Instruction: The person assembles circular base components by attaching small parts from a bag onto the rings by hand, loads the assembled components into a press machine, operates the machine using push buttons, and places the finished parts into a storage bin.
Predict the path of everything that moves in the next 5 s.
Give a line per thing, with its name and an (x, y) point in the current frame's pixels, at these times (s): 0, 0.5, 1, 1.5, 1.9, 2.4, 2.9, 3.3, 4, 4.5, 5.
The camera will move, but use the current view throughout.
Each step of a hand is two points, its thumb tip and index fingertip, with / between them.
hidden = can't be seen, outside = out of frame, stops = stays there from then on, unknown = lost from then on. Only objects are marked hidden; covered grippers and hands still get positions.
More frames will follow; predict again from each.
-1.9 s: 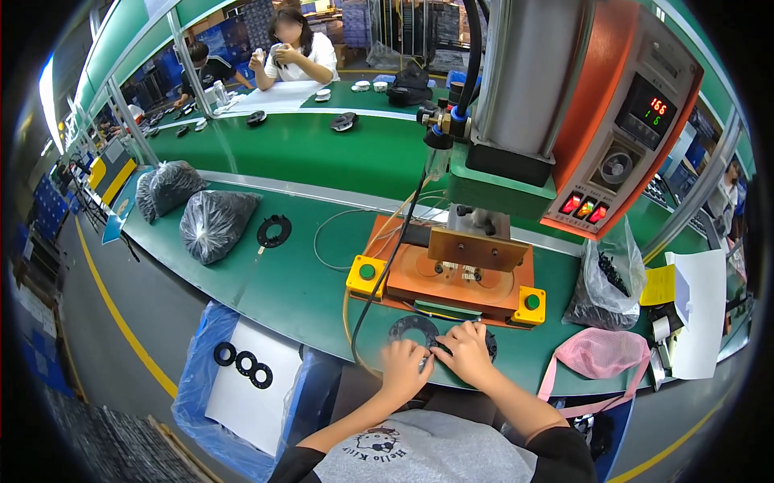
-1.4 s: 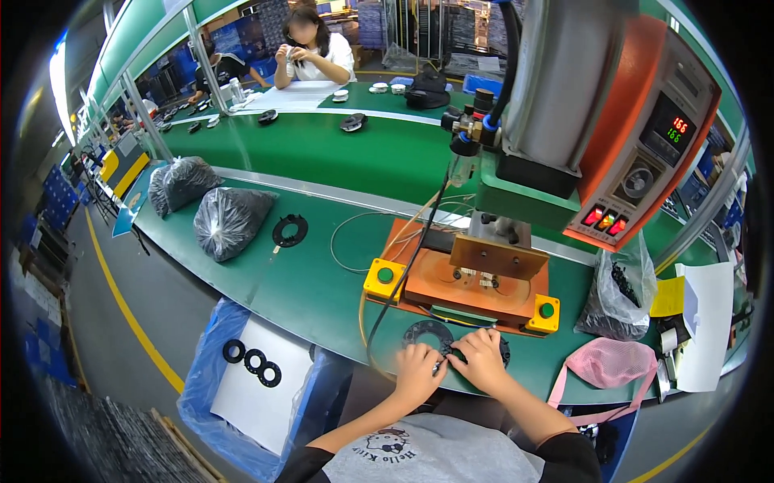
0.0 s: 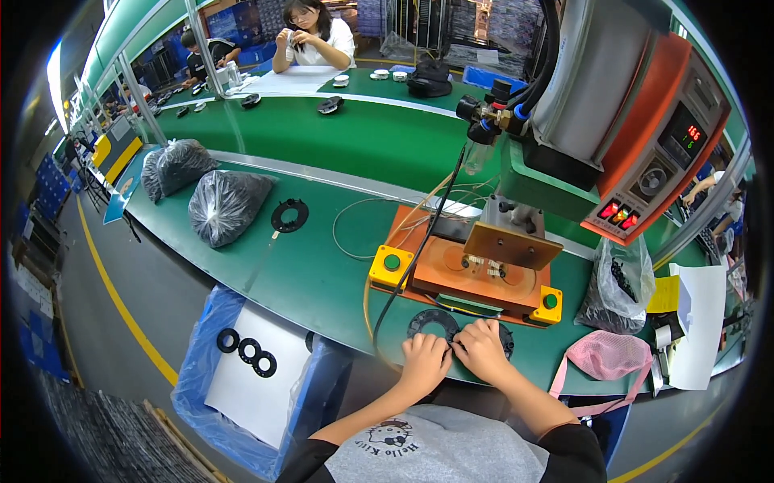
black plastic ring: (433, 332) (434, 334) (434, 334) (435, 334) (431, 337) (432, 319) (458, 268) (457, 261) stops
black plastic ring: (496, 342) (496, 342) (496, 342) (489, 345) (487, 346) (488, 346) (524, 286) (511, 278) stops
left hand: (450, 354)/(445, 350) (432, 354)/(428, 343) (416, 345)/(413, 333) (413, 341)/(409, 337) (409, 345)/(404, 342) (398, 322)/(394, 318) (429, 269)/(424, 267) (432, 262)/(424, 258) (394, 257)/(388, 242) (393, 261)/(380, 247) (373, 258)/(365, 245)
right hand: (455, 346)/(459, 342) (456, 349)/(458, 343) (456, 349)/(459, 342) (505, 364)/(514, 352) (503, 365)/(509, 355) (504, 364)/(508, 362) (541, 306)/(545, 303) (527, 293)/(530, 293) (543, 299)/(551, 288) (533, 320)/(559, 297) (527, 324)/(552, 298)

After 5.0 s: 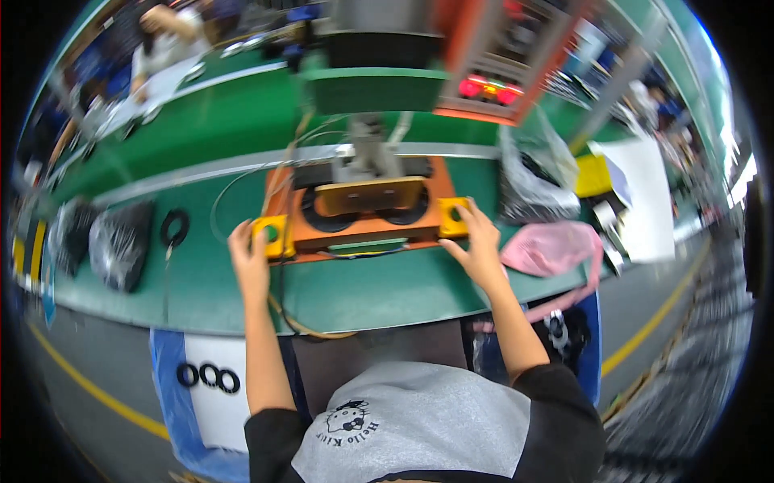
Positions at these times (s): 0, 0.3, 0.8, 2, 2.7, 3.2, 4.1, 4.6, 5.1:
black plastic ring: (227, 382) (227, 382) (227, 382) (233, 375) (228, 374) (218, 367) (206, 370) (212, 370) (222, 390)
black plastic ring: (209, 374) (209, 374) (209, 374) (209, 374) (209, 374) (212, 365) (201, 369) (207, 368) (217, 389)
black plastic ring: (187, 374) (187, 374) (187, 374) (187, 374) (187, 374) (187, 374) (176, 367) (179, 360) (179, 360)
left hand: (262, 232)/(251, 223) (210, 315)/(210, 307) (239, 396)/(238, 400) (239, 378)/(232, 385) (229, 377)/(226, 379) (221, 376)/(214, 383) (211, 373)/(201, 375) (212, 376)/(209, 378) (220, 394)/(221, 394)
right hand: (448, 244)/(465, 209) (461, 271)/(466, 269) (371, 330)/(377, 330) (399, 315)/(407, 317) (399, 319)/(407, 321) (402, 318)/(411, 321) (403, 318)/(412, 319) (402, 318)/(411, 319) (390, 316)/(399, 317)

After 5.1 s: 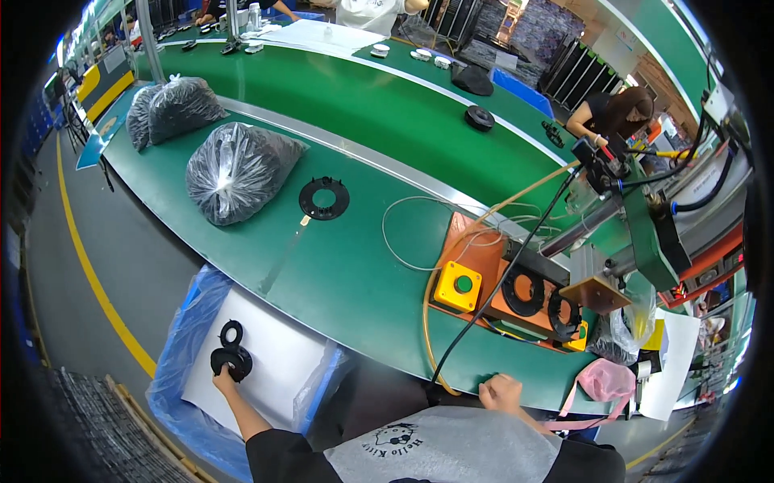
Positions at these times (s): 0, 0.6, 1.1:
black plastic ring: (232, 363) (233, 340) (230, 346)
black plastic ring: (230, 361) (229, 340) (230, 344)
left hand: (223, 362)/(222, 361) (222, 345)/(218, 343) (233, 348)/(212, 351)

